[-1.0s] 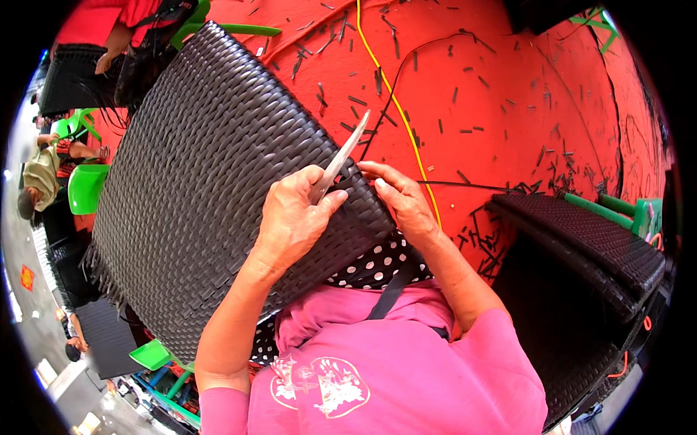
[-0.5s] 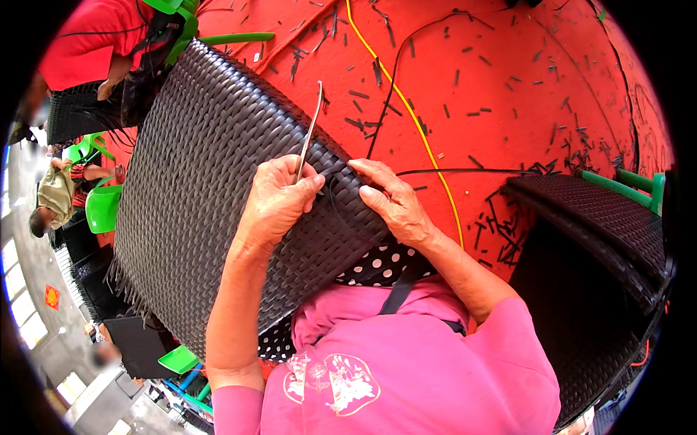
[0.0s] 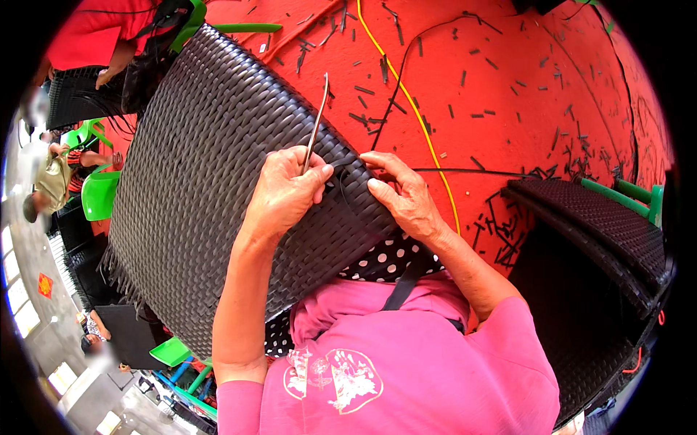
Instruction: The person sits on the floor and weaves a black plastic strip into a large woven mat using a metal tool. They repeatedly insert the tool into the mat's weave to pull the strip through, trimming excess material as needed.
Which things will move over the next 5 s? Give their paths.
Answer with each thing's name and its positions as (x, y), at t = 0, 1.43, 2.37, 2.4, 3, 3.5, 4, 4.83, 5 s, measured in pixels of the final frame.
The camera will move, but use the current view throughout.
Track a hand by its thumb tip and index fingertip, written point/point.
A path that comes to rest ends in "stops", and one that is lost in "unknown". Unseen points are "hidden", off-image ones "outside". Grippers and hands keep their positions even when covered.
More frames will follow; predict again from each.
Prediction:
curved metal weaving tool: (316, 127) (309, 119) (222, 233) (223, 232) (240, 203) (339, 137) (304, 133) (240, 157) (244, 177)
large black woven mat panel: (223, 187) (212, 199) (209, 221) (209, 220) (213, 217) (214, 210) (217, 195) (213, 204) (211, 210)
black plastic weaving strip: (343, 169) (339, 172) (361, 181) (361, 181) (362, 177) (344, 159) (343, 165) (352, 181) (354, 186)
left hand: (333, 165)/(324, 170) (323, 160)/(324, 161) (252, 248)/(255, 241) (253, 247)/(256, 241) (271, 231)/(275, 225) (343, 184)/(346, 177) (327, 172)/(325, 176) (276, 181)/(280, 180) (276, 199)/(279, 197)
right hand: (370, 184)/(363, 159) (356, 199)/(360, 152) (364, 193)/(361, 148) (364, 193)/(361, 148) (370, 171)/(368, 155) (381, 154)/(362, 153) (372, 184)/(369, 165) (363, 196)/(350, 173) (363, 197)/(350, 175)

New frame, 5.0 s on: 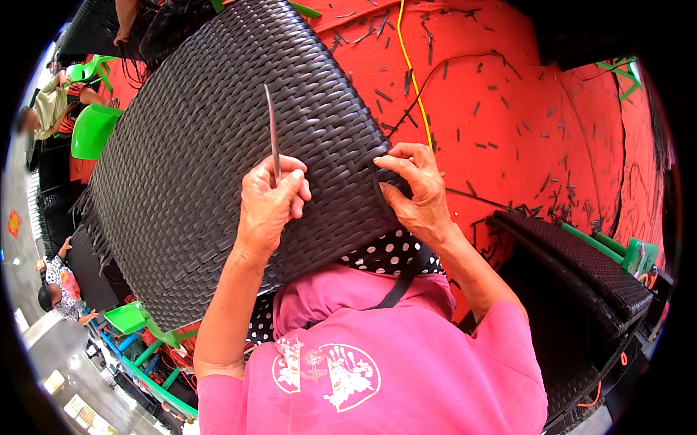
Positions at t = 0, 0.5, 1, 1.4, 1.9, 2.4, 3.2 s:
curved metal weaving tool: (273, 137) (365, 129) (382, 131) (357, 124) (373, 163) (399, 213) (334, 126)
large black woven mat panel: (227, 163) (229, 152) (250, 128) (264, 124) (263, 121) (253, 123) (265, 121)
black plastic weaving strip: (378, 174) (376, 166) (377, 161) (372, 165) (372, 178) (373, 174) (367, 162)
left hand: (301, 168)/(303, 167) (361, 166)/(364, 156) (368, 168)/(363, 162) (363, 168)/(355, 167) (353, 186)/(346, 182) (347, 205)/(362, 184) (357, 165)/(347, 168)
right hand: (383, 187)/(379, 162) (390, 191)/(387, 169) (374, 196)/(388, 150) (375, 202)/(385, 157) (378, 202)/(383, 163) (378, 205)/(377, 175) (378, 200)/(391, 158)

